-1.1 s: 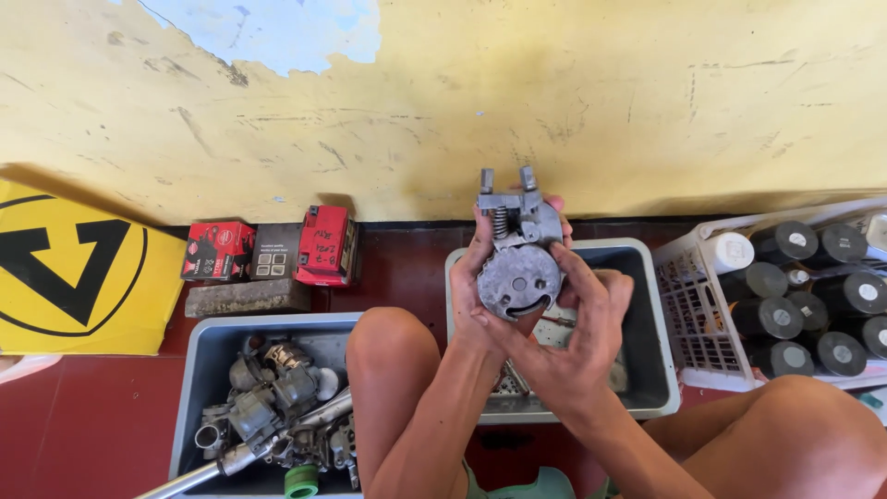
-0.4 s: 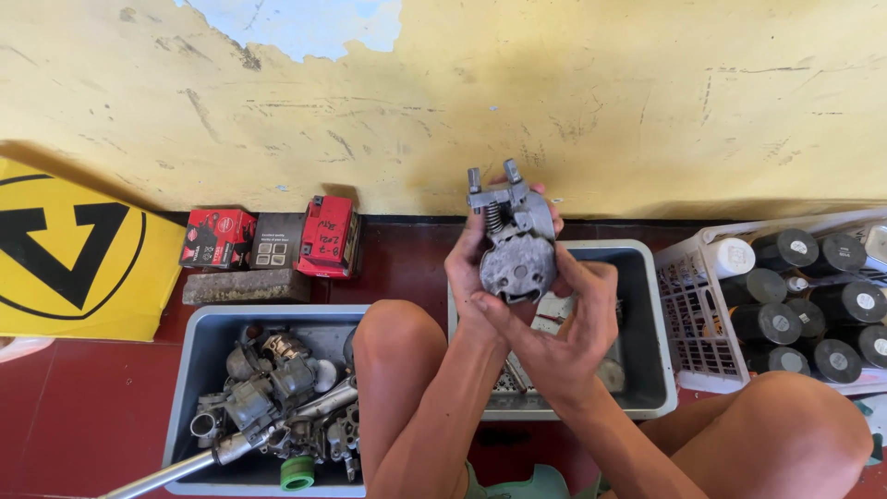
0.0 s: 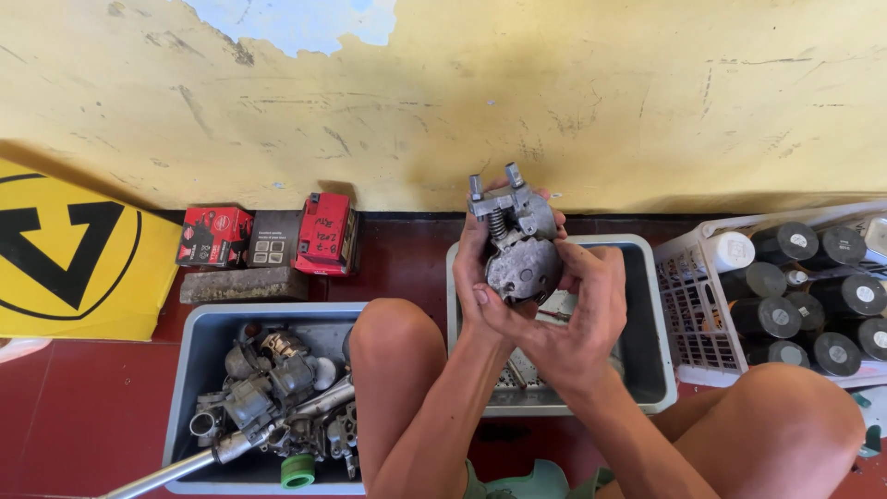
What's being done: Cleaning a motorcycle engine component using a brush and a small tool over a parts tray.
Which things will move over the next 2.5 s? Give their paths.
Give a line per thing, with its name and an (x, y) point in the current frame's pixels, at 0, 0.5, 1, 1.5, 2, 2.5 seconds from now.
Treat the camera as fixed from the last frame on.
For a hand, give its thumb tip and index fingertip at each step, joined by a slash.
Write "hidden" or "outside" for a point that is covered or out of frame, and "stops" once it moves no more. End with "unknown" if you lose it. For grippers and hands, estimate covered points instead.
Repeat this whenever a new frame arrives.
grey metal carburetor with spring: (517, 241) (545, 251) (547, 243) (539, 247) stops
left hand: (478, 209)/(513, 185) (515, 207)/(553, 190) (531, 222)/(581, 205) (522, 226)/(568, 183) (521, 231)/(557, 194) (484, 207)/(535, 183)
right hand: (484, 284)/(559, 250) (515, 290)/(574, 249) (518, 280)/(585, 246) (503, 285)/(579, 252) (497, 289)/(577, 257) (498, 285)/(570, 254)

